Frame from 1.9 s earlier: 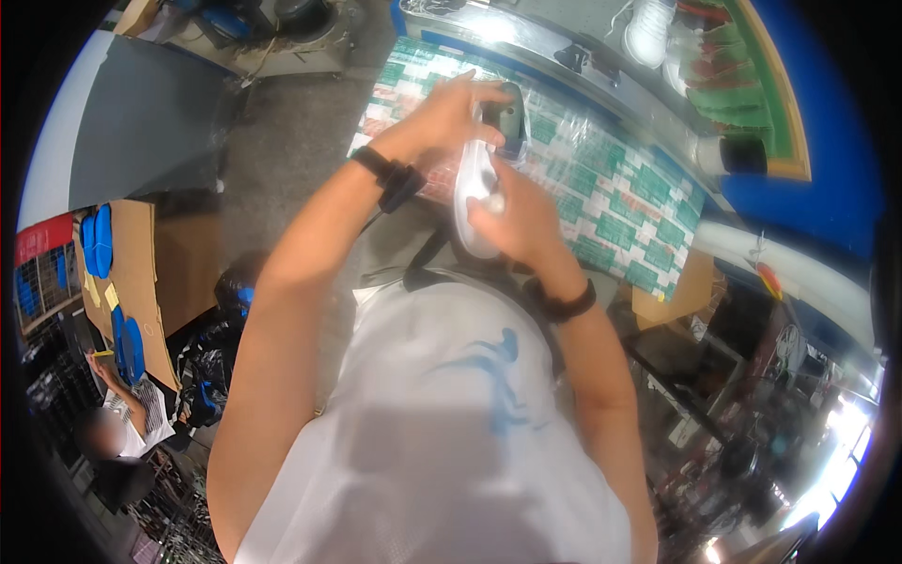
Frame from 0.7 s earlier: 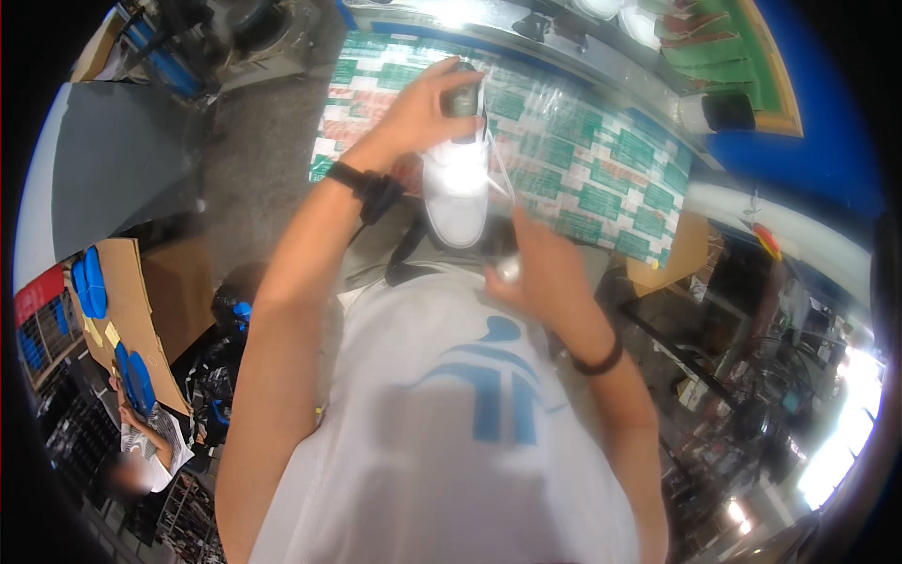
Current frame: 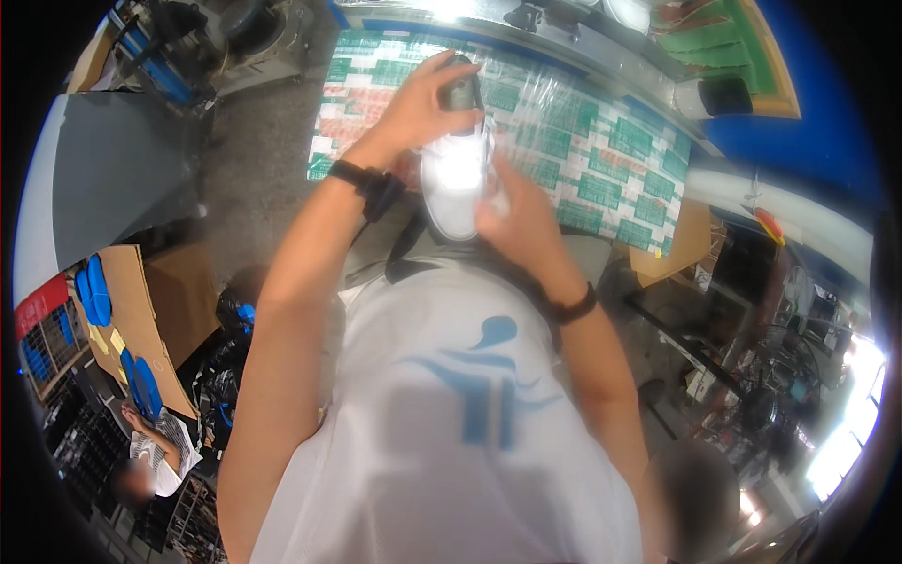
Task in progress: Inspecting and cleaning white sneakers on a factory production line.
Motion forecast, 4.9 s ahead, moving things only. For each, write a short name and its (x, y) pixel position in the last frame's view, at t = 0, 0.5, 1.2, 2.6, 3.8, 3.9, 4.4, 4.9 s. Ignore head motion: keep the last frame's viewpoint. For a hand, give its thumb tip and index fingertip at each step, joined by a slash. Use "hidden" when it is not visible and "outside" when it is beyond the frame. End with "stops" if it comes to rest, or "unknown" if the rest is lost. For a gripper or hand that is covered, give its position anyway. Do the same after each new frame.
white sneaker on green last: (455, 152) (456, 152) (453, 154) (452, 156) (460, 150) (458, 149) (443, 143) (395, 46)
small white-handled lace hook: (498, 203) (498, 181) (507, 253) (485, 239) (487, 214) (484, 217) (478, 190) (528, 157)
left hand: (477, 118)/(476, 69) (477, 119)/(476, 68) (473, 117)/(474, 69) (473, 120)/(476, 70) (475, 120)/(476, 69) (474, 119)/(475, 68) (422, 115)/(399, 71) (383, 49)/(354, 20)
right hand: (480, 210)/(502, 158) (482, 190)/(497, 148) (481, 257)/(507, 190) (461, 249)/(471, 180) (461, 228)/(483, 162) (462, 228)/(484, 163) (466, 195)/(482, 163) (511, 159)/(530, 134)

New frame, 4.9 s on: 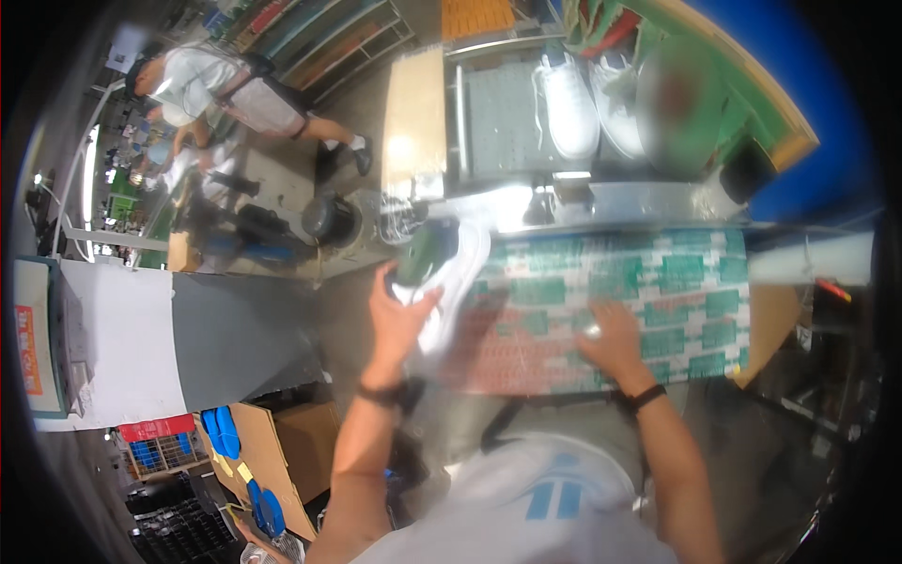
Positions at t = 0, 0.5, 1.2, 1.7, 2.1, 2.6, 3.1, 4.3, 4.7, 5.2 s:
white sneaker on green last: (444, 279) (398, 133) (398, 133) (398, 133) hidden hidden hidden hidden hidden hidden
white sneaker on green last: (568, 107) (568, 107) (521, 81) (516, 341) (522, 348) stops
small white-handled lace hook: (591, 331) (589, 343) (584, 343) (592, 326) (551, 411) (551, 410) hidden (500, 437) (554, 372) (576, 356)
left hand: (435, 285)/(404, 261) (484, 108)/(460, 71) (506, 72)/(523, 82) (527, 355)/(494, 326) (451, 332)/(440, 321) (518, 347)/(513, 338) (422, 272)/(419, 247) (518, 321)/(526, 275) (535, 325)/(534, 274) (535, 326)/(533, 277)
right hand: (576, 338)/(587, 309) (578, 347)/(591, 323) (574, 345)/(589, 328) (582, 326)/(600, 292) (534, 417)/(549, 365) (533, 421)/(543, 364) (594, 325)/(623, 286) (489, 444)/(485, 403) (536, 387)/(552, 335) (563, 364)/(589, 318)

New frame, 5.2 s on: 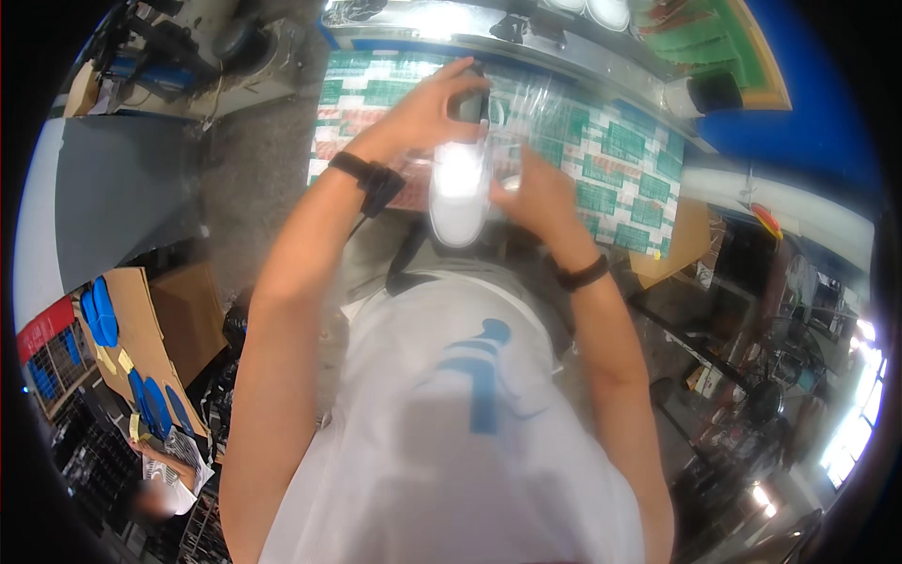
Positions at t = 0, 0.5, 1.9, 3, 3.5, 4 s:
small white-handled lace hook: (509, 182) (500, 182) (519, 259) (482, 244) (482, 250) (492, 211)
right hand: (495, 186)/(529, 147) (495, 194)/(500, 162) (494, 261)/(511, 199) (465, 252)/(473, 184) (460, 255)/(470, 192) (472, 224)/(488, 168)

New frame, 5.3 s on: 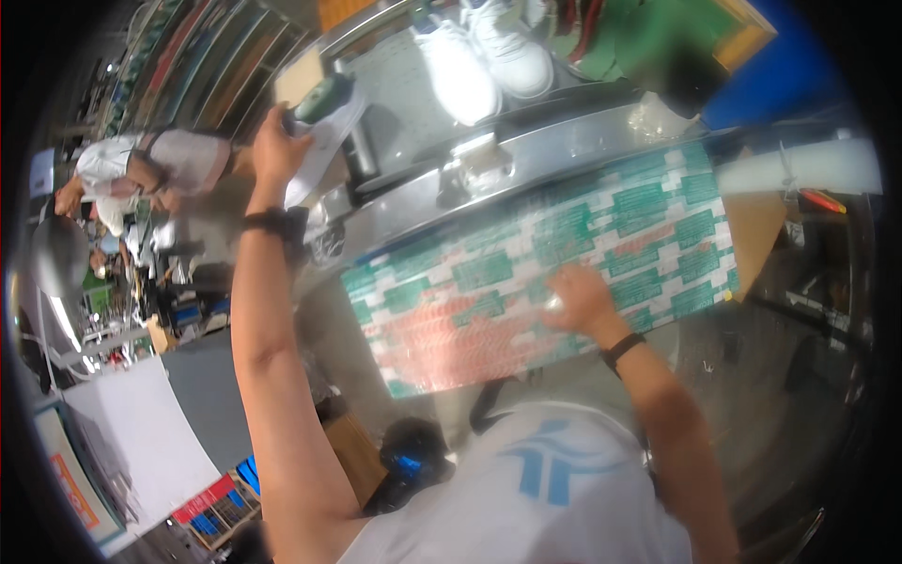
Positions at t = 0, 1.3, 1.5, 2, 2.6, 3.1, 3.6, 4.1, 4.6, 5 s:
white sneaker on green last: (321, 134) (288, 169) hidden hidden hidden hidden hidden hidden hidden hidden
white sneaker on green last: (457, 70) (473, 325) (487, 327) (490, 334) (485, 330) (483, 335) (492, 327) stops
small white-handled lace hook: (552, 302) (553, 283) (576, 293) (552, 331) (525, 376) (497, 367) (528, 350) (524, 350) (538, 322) (548, 337)
left hand: (315, 130)/(287, 100) (483, 335)/(451, 315) (486, 339)/(461, 324) (476, 326)/(471, 324) (399, 297)/(403, 290) (474, 297)/(447, 254) (482, 302)/(447, 249) (485, 292)/(449, 244) stops
right hand: (543, 310)/(551, 285) (542, 297)/(549, 270) (563, 302)/(574, 275) (540, 348)/(550, 311) (509, 391)/(513, 333) (476, 387)/(472, 338) (506, 375)/(508, 324) (505, 368)/(507, 307) (528, 334)/(542, 285) (533, 358)/(535, 310)

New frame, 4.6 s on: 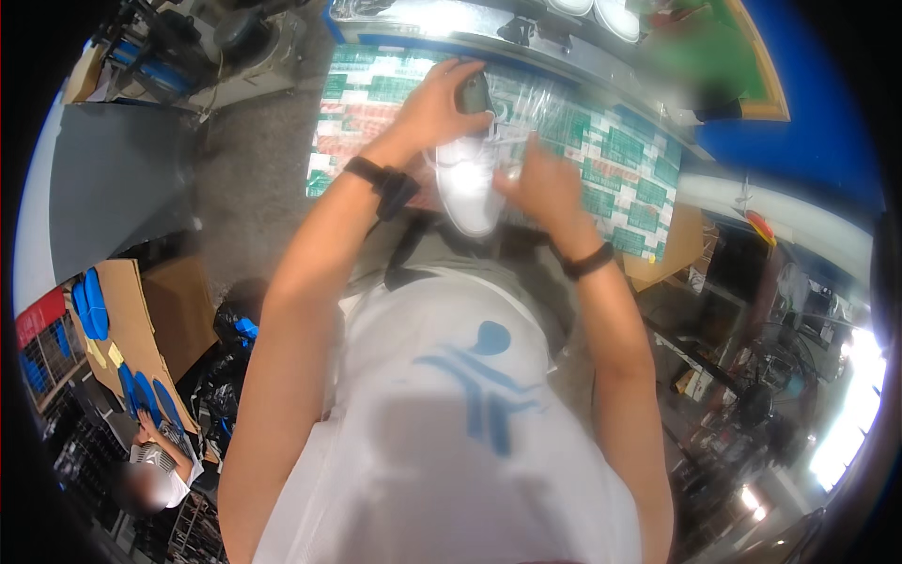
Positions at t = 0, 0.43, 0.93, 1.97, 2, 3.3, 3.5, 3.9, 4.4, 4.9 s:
white sneaker on green last: (468, 155) (467, 155) (469, 156) (466, 155) (465, 155) (463, 157) (460, 158) (463, 154) (464, 158) (407, 147)
small white-handled lace hook: (512, 172) (534, 177) (518, 175) (506, 178) (517, 174) (463, 216) (473, 235) (461, 217) (491, 239) (454, 211)
left hand: (486, 116)/(482, 63) (485, 118)/(482, 65) (485, 117)/(484, 64) (486, 119)/(480, 64) (485, 120)/(478, 64) (487, 120)/(486, 66) (486, 119)/(485, 64) (487, 121)/(483, 64) (482, 122)/(483, 66) (387, 134)/(376, 119)
right hand: (498, 178)/(533, 143) (515, 187)/(529, 153) (507, 178)/(513, 144) (495, 187)/(538, 143) (508, 185)/(551, 147) (440, 231)/(461, 169) (448, 240)/(474, 175) (440, 228)/(466, 166) (474, 243)/(496, 183) (442, 210)/(441, 191)

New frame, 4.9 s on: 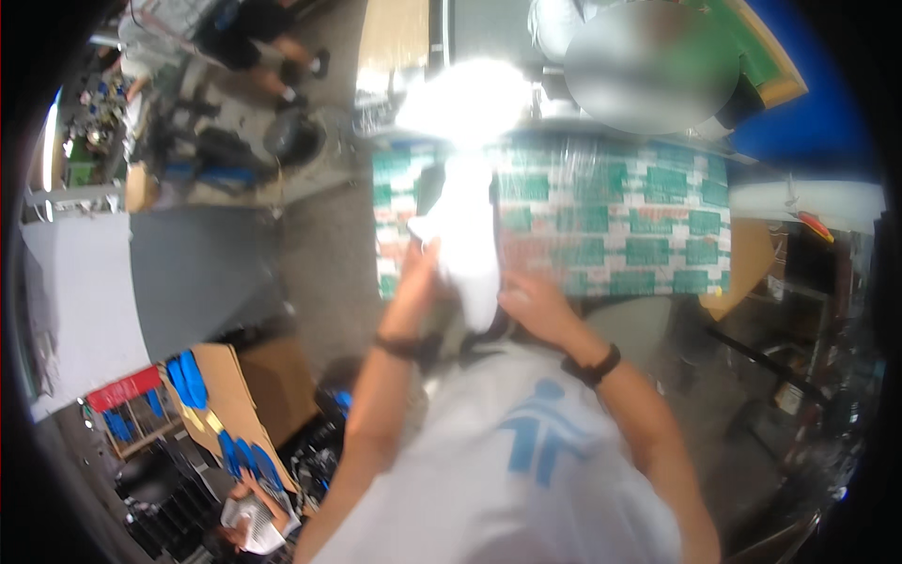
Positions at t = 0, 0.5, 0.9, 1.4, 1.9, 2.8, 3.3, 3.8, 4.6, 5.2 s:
white sneaker on green last: (462, 237) (400, 66) (392, 29) (392, 29) (392, 29) hidden hidden hidden hidden hidden
white sneaker on green last: (554, 25) (554, 25) (554, 25) outside (493, 218) (510, 242) (504, 242) (509, 242) stops
small white-handled lace hook: (512, 296) (570, 244) (569, 252) (564, 250) (566, 238) (516, 287) (514, 261) (545, 270) (560, 250) (554, 257)
left hand: (439, 232)/(428, 215) (400, 75)/(373, 39) (539, 15)/(503, 2) outside (501, 216)/(474, 186) (527, 142)/(522, 93) (522, 211)/(534, 155) (522, 209)/(529, 152) (528, 205)/(529, 151) (521, 210)/(516, 154)
right hand: (499, 298)/(498, 277) (560, 248)/(574, 227) (555, 255)/(573, 236) (552, 253)/(570, 237) (557, 242)/(572, 227) (498, 295)/(513, 232) (487, 279)/(502, 228) (514, 292)/(527, 241) (546, 253)/(580, 226) (545, 265)/(545, 232)

